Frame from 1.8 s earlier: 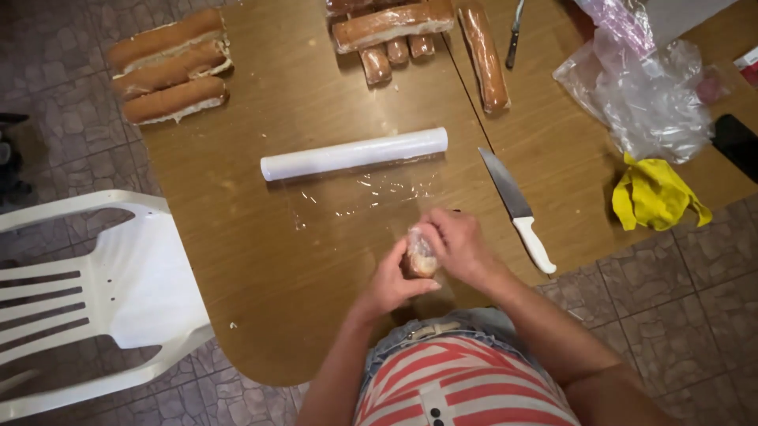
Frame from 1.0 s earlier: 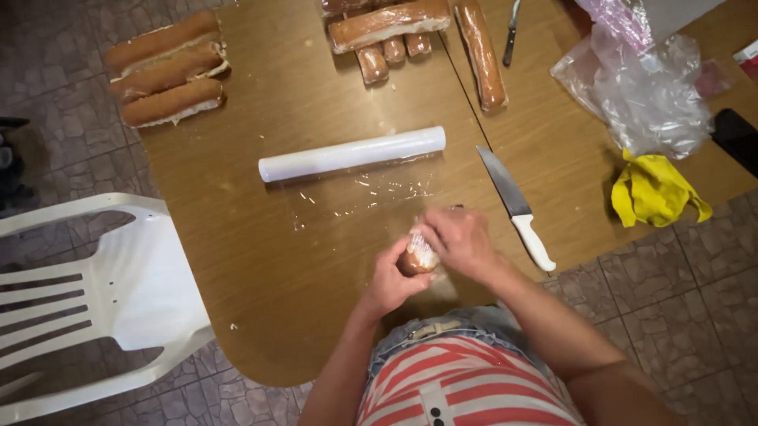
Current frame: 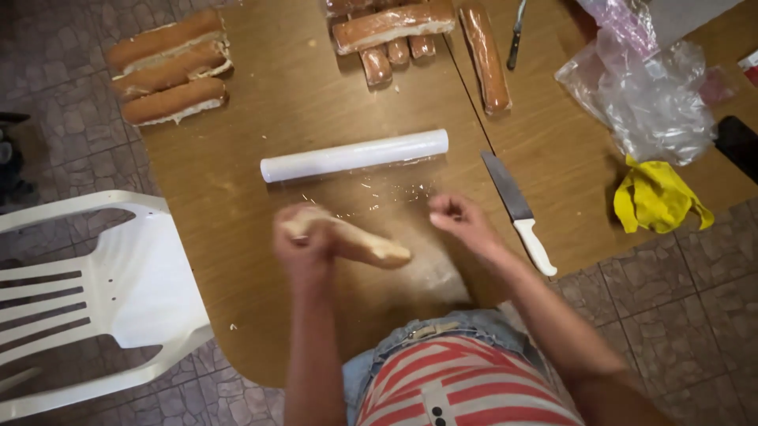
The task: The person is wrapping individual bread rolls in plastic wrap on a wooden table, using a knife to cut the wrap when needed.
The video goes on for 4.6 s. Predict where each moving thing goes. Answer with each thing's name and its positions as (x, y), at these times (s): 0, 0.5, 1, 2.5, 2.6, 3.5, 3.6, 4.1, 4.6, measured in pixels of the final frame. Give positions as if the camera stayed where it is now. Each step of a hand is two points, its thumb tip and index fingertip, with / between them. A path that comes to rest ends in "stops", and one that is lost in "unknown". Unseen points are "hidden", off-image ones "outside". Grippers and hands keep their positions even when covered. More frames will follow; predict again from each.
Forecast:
plastic-wrapped bread roll: (352, 240) (357, 238) (389, 259) (388, 249) (387, 247) (387, 244) (388, 240) (386, 253) (393, 273)
left hand: (333, 223)/(308, 207) (309, 220)/(294, 218) (369, 286)/(347, 262) (378, 271)/(361, 244) (379, 275)/(361, 243) (376, 264)/(361, 238) (371, 264)/(350, 238) (367, 280)/(336, 264) (373, 272)/(366, 278)
right hand: (428, 223)/(431, 208) (401, 269)/(403, 238) (416, 255)/(422, 236) (407, 257)/(401, 224) (404, 260)/(400, 223) (402, 252)/(400, 218) (412, 244)/(410, 205) (416, 256)/(426, 226) (406, 285)/(414, 255)

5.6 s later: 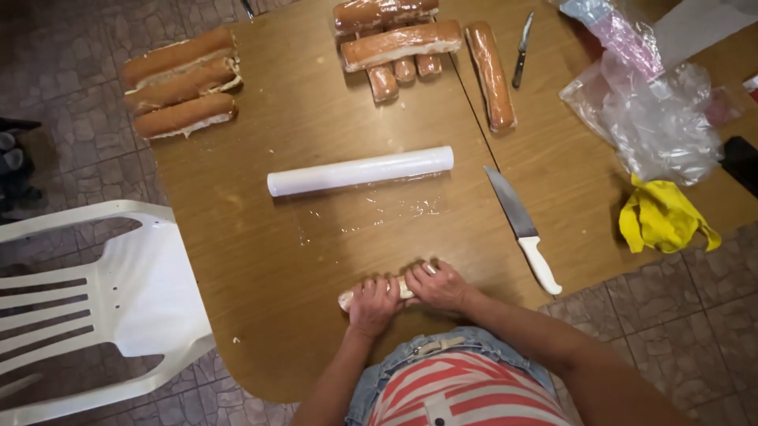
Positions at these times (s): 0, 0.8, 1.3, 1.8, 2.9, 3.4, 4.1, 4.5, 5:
plastic-wrapped bread roll: (399, 289) (397, 284) (390, 206) (385, 17) (380, 35) stops
plastic-wrapped bread roll: (490, 77) (490, 77) (490, 77) (490, 77) (497, 47) outside (414, 21) stops
left hand: (403, 290)/(393, 276) (399, 289)/(393, 270) (326, 257)/(290, 244) (318, 253)/(292, 243) (331, 240)/(308, 225) (322, 252)/(298, 241) (308, 231)/(278, 236) (309, 240)/(306, 246) (310, 240)/(313, 244)
right hand: (402, 303)/(405, 271) (404, 306)/(398, 269) (396, 213)/(402, 205) outside/(384, 0) (488, 52)/(508, 51) (398, 12)/outside (481, 184)/(483, 187) (449, 208)/(456, 209) (445, 213)/(454, 209)

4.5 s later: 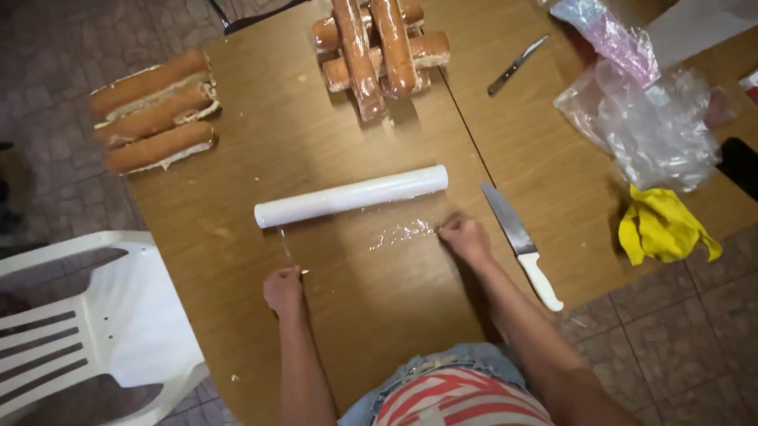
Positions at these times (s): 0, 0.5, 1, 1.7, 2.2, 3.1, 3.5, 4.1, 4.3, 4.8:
left hand: (298, 270)/(296, 275) (299, 272)/(301, 275) (299, 268)/(295, 266) (295, 265)/(291, 264) (300, 260)/(292, 254) (298, 271)/(289, 266) (301, 270)/(293, 268) (294, 268)/(291, 266) (278, 253)/(274, 251) (229, 246)/(223, 240)
right hand: (439, 231)/(446, 231) (435, 239)/(444, 233) (332, 341)/(336, 289) (427, 346)/(428, 298) (317, 406)/(334, 398) (443, 226)/(447, 227) (431, 228)/(438, 231) (438, 219)/(437, 213) (441, 197)/(439, 189) (461, 180)/(461, 169)

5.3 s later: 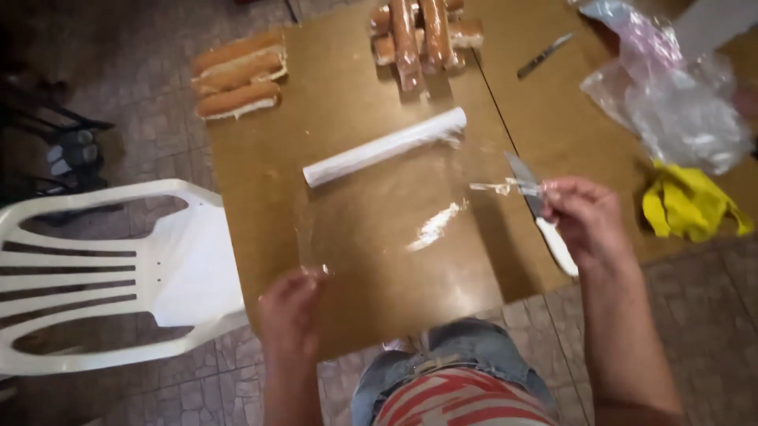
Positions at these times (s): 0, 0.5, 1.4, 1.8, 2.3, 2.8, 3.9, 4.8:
roll of plastic wrap: (385, 147) (394, 178) (403, 208) (393, 180) (392, 168) stops
filled bread roll: (238, 101) (238, 101) (238, 101) (238, 101) (238, 101) (242, 106) (283, 160) (437, 300)
left hand: (316, 282)/(313, 274) (384, 379)/(382, 377) (414, 333)/(431, 311) (393, 293)/(405, 279) (218, 124)/(190, 127) (203, 115)/(205, 126) (245, 162)/(241, 177) (407, 311)/(390, 305)
right hand: (548, 199)/(549, 188) (523, 320)/(521, 315) (372, 231)/(369, 205) (353, 179)/(355, 154) (346, 154)/(354, 132) (278, 95)/(287, 96) (303, 138)/(320, 131) (472, 285)/(487, 270)

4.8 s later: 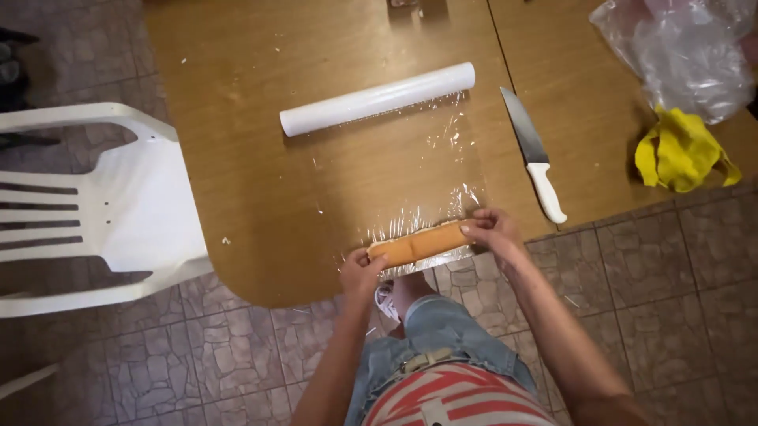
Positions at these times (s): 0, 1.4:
left hand: (389, 255)/(370, 249) (373, 302)/(370, 318)
right hand: (459, 228)/(475, 214) (493, 253)/(496, 257)

